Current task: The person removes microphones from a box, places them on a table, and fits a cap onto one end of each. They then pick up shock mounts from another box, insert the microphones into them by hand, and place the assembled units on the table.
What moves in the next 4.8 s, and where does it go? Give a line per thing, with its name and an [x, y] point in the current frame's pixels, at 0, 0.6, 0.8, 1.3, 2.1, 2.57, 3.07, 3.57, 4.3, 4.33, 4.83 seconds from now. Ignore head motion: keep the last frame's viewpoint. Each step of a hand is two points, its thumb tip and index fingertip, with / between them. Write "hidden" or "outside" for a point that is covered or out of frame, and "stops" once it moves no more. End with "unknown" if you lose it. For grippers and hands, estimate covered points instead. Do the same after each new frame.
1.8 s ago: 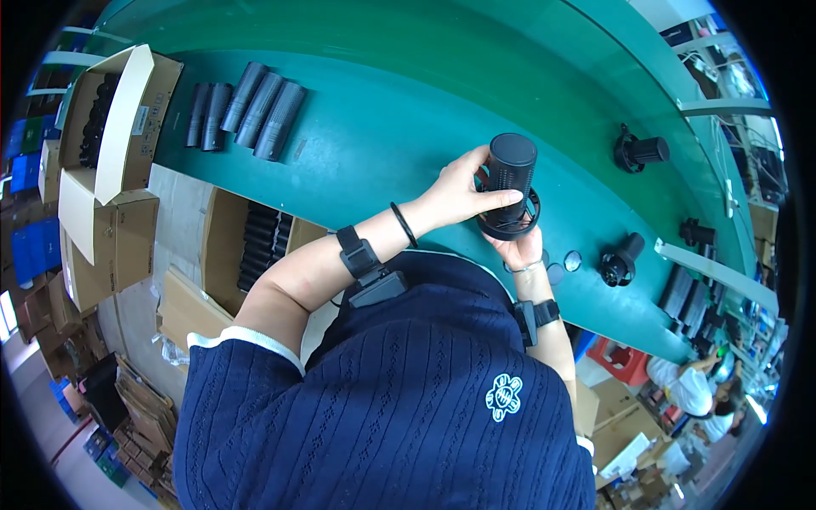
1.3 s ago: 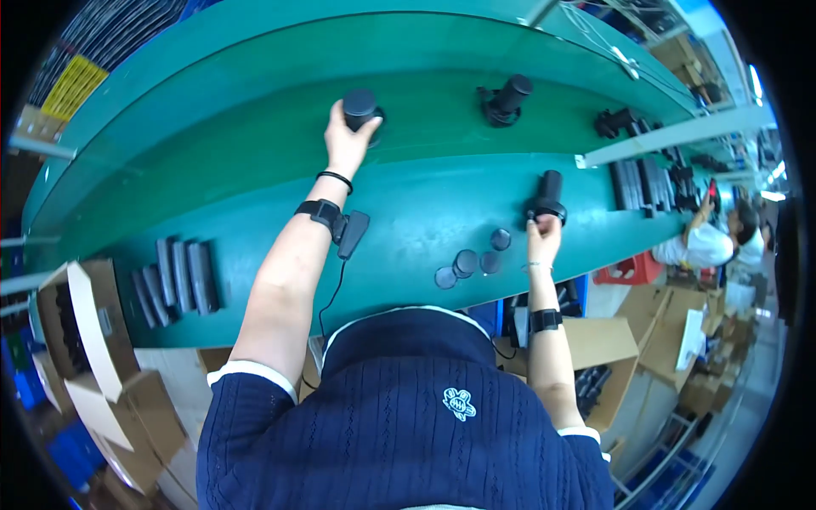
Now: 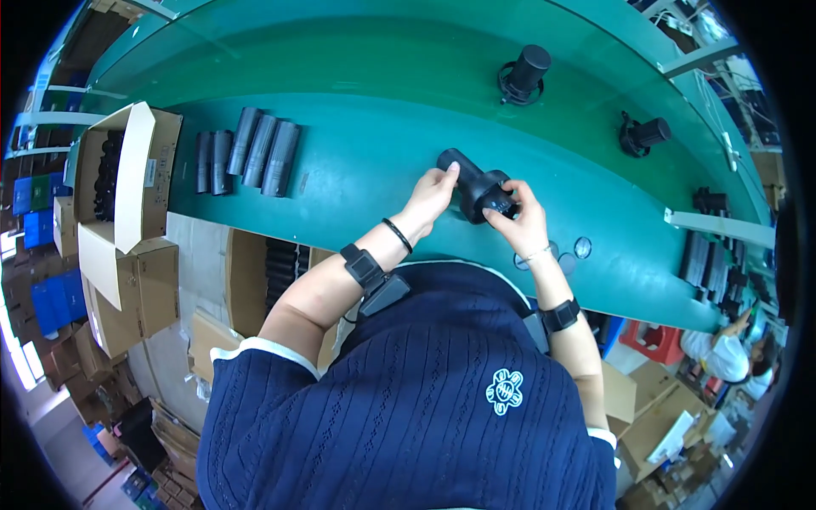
black microphone in shock mount: [478, 186] [458, 198] [458, 198] [462, 200] [464, 195] [464, 194] [464, 185] [467, 182] stops
left hand: [461, 165]/[454, 179] [461, 172]/[465, 196] [461, 170]/[464, 195] [480, 168]/[474, 175] [484, 167]/[476, 180] [488, 166]/[480, 177] [469, 162]/[471, 183] [445, 151]/[454, 174] [456, 153]/[460, 169] stops
right hand: [489, 213]/[505, 190] [471, 218]/[481, 188] [473, 217]/[480, 186] [474, 216]/[485, 186] [480, 221]/[460, 202] [477, 217]/[462, 196] [489, 184]/[486, 171] [507, 178]/[494, 175] [487, 181]/[499, 178] [492, 174]/[499, 180] [502, 171]/[501, 184]

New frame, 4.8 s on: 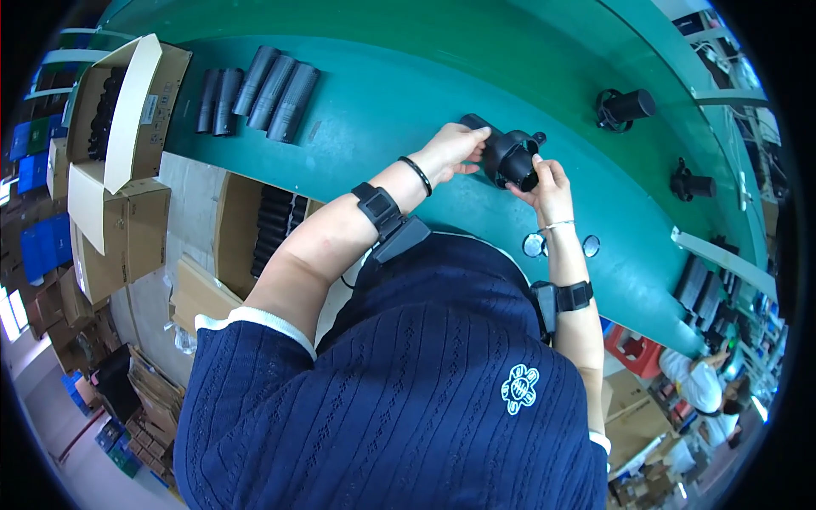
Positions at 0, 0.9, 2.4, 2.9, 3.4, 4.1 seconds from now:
black microphone in shock mount: [505, 153] [546, 56] [579, 68] stops
black microphone in shock mount: hidden hidden [543, 409] [536, 397] [544, 391] [587, 316]
black microphone in shock mount: hidden hidden hidden [551, 428] [542, 410] [585, 433]
left hand: [493, 130]/[489, 142] [558, 72]/[543, 36] [544, 407]/[545, 394] [543, 400]/[539, 389] [548, 405]/[551, 386] [600, 325]/[595, 303]
right hand: [536, 154]/[531, 167] [538, 308]/[535, 301] [527, 422]/[534, 421] [553, 415]/[564, 411] [539, 416]/[549, 411] [574, 445]/[588, 443]

